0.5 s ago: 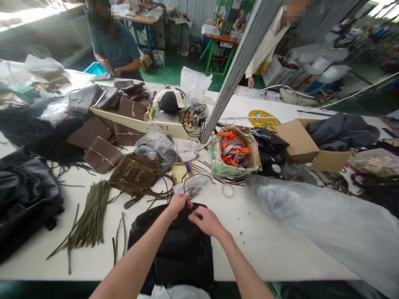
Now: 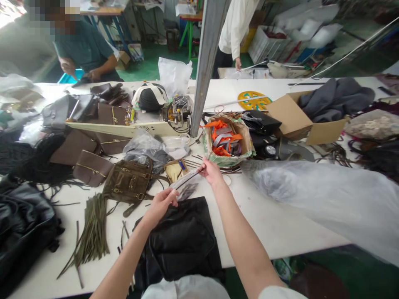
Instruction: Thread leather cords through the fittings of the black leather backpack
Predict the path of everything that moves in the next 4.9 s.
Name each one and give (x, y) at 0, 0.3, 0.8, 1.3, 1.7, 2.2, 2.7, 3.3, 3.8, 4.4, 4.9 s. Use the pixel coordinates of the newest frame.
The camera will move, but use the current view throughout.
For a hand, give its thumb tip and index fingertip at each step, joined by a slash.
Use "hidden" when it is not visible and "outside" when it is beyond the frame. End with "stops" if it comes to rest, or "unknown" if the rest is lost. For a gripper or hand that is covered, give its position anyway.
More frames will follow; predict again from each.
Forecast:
dark leather cord: (188, 179) (197, 175) (206, 171) (190, 199) (203, 211) (202, 214) (204, 216) (203, 219) (225, 219) (238, 220) (215, 222)
left hand: (176, 190)/(178, 197) (189, 192)/(192, 191) (209, 190)/(204, 194) (176, 198)/(177, 203) (198, 211)/(197, 216) (196, 218)/(197, 221) (198, 217)/(198, 220) (199, 217)/(198, 221) (198, 211)/(191, 199) (203, 222)/(199, 208) (206, 224)/(202, 229)
right hand: (200, 154)/(202, 162) (191, 168)/(183, 176) (197, 168)/(188, 163) (197, 203)/(200, 201) (205, 218)/(208, 204) (204, 219)/(207, 208) (204, 221)/(207, 209) (203, 219)/(203, 213) (252, 223)/(258, 220) (273, 223)/(277, 219) (212, 203)/(208, 203)

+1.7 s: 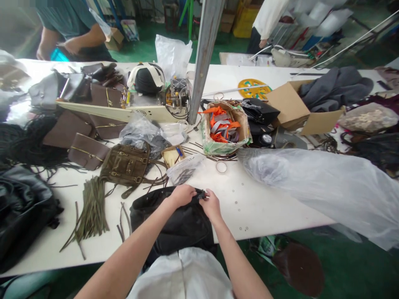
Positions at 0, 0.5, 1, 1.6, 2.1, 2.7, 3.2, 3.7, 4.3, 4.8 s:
dark leather cord: (199, 194) (199, 197) (200, 198) (200, 201) (220, 202) (232, 202) (211, 204) (203, 198) stops
left hand: (195, 193)/(193, 198) (193, 199)/(193, 202) (195, 199)/(195, 202) (195, 199)/(194, 203) (195, 194)/(189, 183) (200, 204)/(196, 191) (202, 205)/(198, 209) stops
right hand: (201, 200)/(205, 189) (200, 201)/(203, 192) (200, 202)/(204, 193) (199, 201)/(199, 196) (245, 204)/(250, 202) (264, 204)/(268, 201) (209, 187)/(205, 187) (196, 190)/(193, 192) stops

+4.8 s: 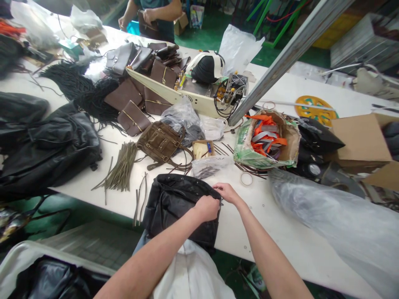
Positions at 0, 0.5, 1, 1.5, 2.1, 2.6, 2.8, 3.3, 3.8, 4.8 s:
dark leather cord: (221, 199) (220, 201) (208, 181) (204, 175) (197, 184) stops
left hand: (219, 207)/(215, 207) (218, 210)/(213, 204) (221, 214)/(209, 200) (207, 185)/(209, 180) (195, 179)/(195, 181) (193, 185)/(192, 190) (195, 188)/(192, 193) (196, 190)/(193, 192) (194, 188)/(193, 191) (194, 187)/(193, 190)
right hand: (214, 190)/(210, 190) (217, 194)/(205, 190) (205, 172)/(205, 172) (198, 163)/(200, 161) (199, 187)/(198, 185) (202, 188)/(194, 184) stops

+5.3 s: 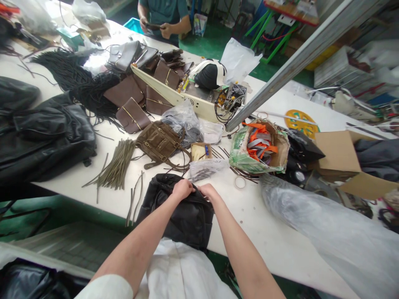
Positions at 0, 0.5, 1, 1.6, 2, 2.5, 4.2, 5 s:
black leather backpack: (176, 212) (177, 213) (177, 218) (177, 209) (177, 214) (177, 215) (218, 236) (227, 221)
dark leather cord: (194, 186) (185, 172) (183, 169) (183, 172) (182, 174) (182, 173) hidden (204, 256)
left hand: (194, 191)/(192, 192) (183, 188)/(181, 176) (182, 202)/(174, 179) (182, 192)/(175, 189) (181, 191)/(175, 191) (182, 190)/(175, 191) outside/(209, 273) (206, 265)/(204, 245)
right hand: (195, 187)/(197, 192) (191, 175)/(189, 178) (182, 157)/(182, 158) stops

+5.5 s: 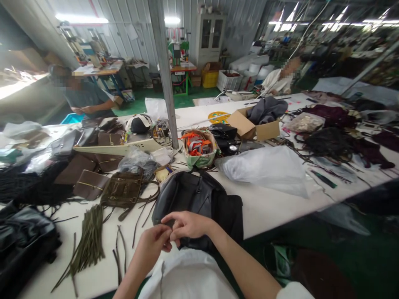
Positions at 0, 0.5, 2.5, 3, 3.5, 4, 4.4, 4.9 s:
dark leather cord: (173, 233) (170, 226) hidden hidden hidden (160, 198) (166, 212) (163, 218)
small dark cord stopper: hidden hidden hidden hidden (142, 168) (156, 200) (162, 209) (164, 209)
left hand: (173, 230)/(173, 237) (159, 223)/(162, 217) unknown
right hand: (170, 242)/(161, 225) (172, 227)/(166, 219) unknown

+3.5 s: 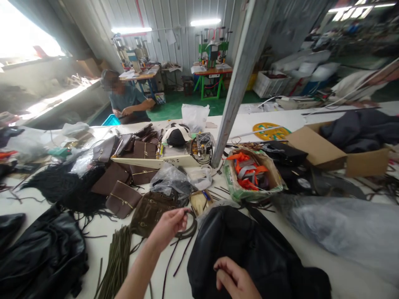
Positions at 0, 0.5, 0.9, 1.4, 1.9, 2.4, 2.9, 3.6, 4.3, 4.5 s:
small dark cord stopper: (186, 211) outside outside outside outside outside outside outside stops
left hand: (182, 207)/(188, 208) outside/(217, 291) outside outside outside outside outside outside outside outside

